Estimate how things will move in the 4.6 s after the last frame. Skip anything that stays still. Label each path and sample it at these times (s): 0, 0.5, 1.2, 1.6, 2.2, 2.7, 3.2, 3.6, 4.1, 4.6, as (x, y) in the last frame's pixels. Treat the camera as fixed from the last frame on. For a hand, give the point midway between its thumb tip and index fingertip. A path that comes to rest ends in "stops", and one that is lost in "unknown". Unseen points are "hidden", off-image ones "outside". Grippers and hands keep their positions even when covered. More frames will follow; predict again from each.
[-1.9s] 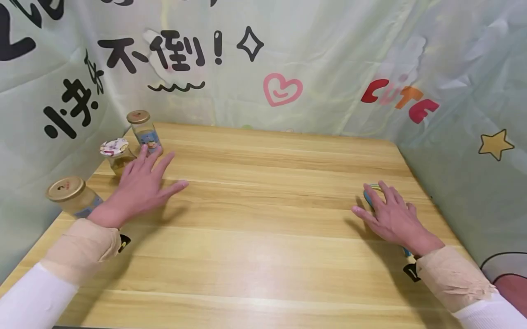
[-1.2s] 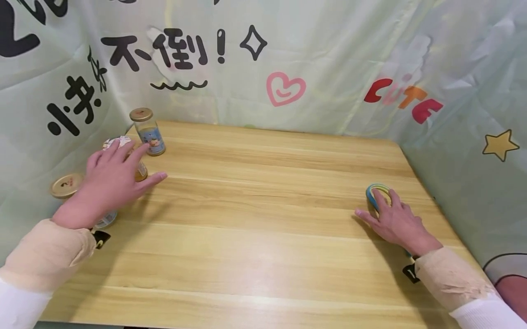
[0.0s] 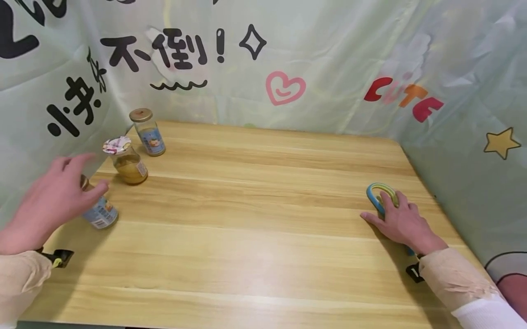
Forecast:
glass jar with blue label: (94, 208) (94, 208) (91, 207) (90, 208) (101, 206) (115, 206) (135, 204) (155, 198) (175, 192) (194, 186)
gold metal jar lid: (82, 183) (82, 183) (67, 188) (66, 188) (79, 185) (97, 187) (120, 185) (143, 180) (166, 172) (188, 167)
left hand: (104, 168) (82, 168) (69, 178) (80, 183) (110, 188) (126, 190) (146, 190) (166, 185) (187, 179) (207, 173)
right hand: (378, 204) (388, 206) (396, 209) (395, 208) stops

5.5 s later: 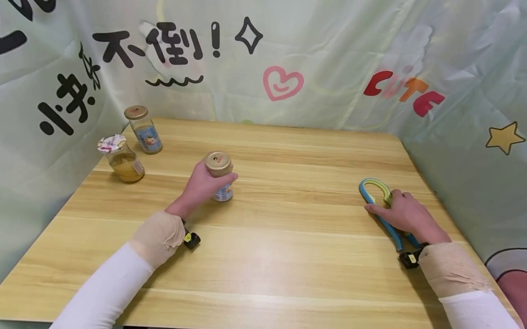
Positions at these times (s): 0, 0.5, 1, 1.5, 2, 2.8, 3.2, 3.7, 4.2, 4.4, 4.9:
glass jar with blue label: (221, 180) (241, 178) (257, 176) (268, 173) (275, 171) (290, 170) (297, 170) (303, 170) (305, 172) stops
gold metal jar lid: (217, 161) (240, 159) (258, 156) (270, 154) (278, 152) (293, 151) (301, 152) (307, 152) (309, 154) stops
blue and yellow jar opener: (387, 212) (385, 211) (384, 211) (383, 208) (375, 199) (366, 180) (364, 170) (362, 156) (351, 163) (344, 167) (341, 167)
left hand: (237, 167) (259, 167) (274, 165) (287, 163) (293, 161) (307, 159) (315, 160) (320, 160) (323, 162) stops
right hand: (387, 201) (386, 201) (384, 202) (383, 198) (374, 192) (361, 177) (358, 163) (358, 146) (343, 154) (337, 159) (333, 159)

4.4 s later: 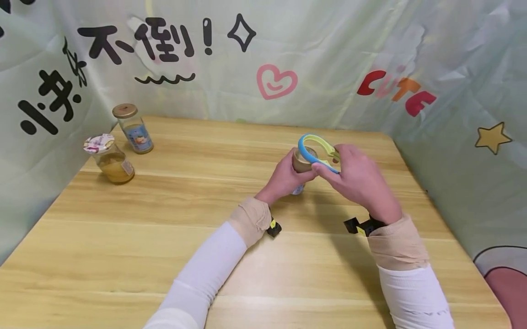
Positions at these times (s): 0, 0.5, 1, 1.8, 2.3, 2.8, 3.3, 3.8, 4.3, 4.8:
right hand: (331, 159) (327, 160) (329, 164) (325, 171) (324, 170) (324, 169) (324, 173) (326, 172) stops

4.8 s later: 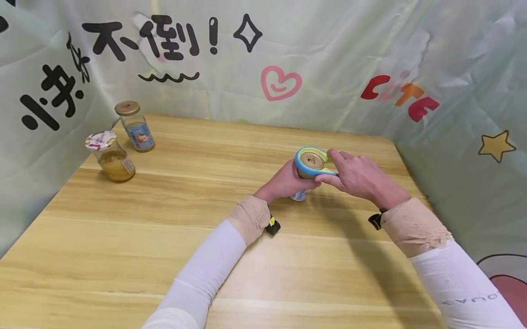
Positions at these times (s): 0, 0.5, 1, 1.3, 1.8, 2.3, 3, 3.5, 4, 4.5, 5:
gold metal jar lid: (311, 161) (312, 161) (312, 160) (311, 160) (312, 159) (316, 159) (316, 182) (315, 200) (309, 217) (307, 221) (306, 223)
blue and yellow jar opener: (340, 168) (341, 167) (341, 166) (341, 165) (342, 164) (346, 164) (345, 186) (343, 206) (337, 222) (334, 225) (333, 228)
right hand: (329, 171) (330, 169) (329, 167) (329, 167) (330, 166) (335, 168) (337, 190) (333, 208) (327, 224) (325, 231) (324, 233)

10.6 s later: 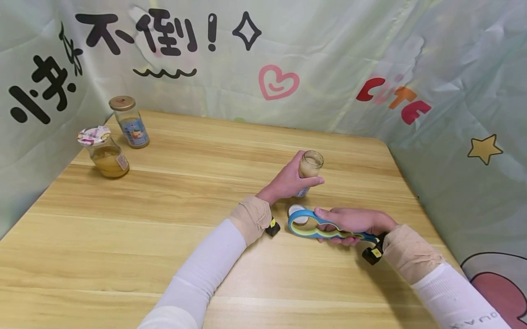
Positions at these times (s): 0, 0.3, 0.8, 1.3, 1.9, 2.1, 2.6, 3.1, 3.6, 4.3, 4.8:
left hand: (324, 168) (325, 168) (325, 169) (324, 168) (315, 163) (300, 153) (245, 121) (202, 117) (153, 125) (111, 134) (105, 131)

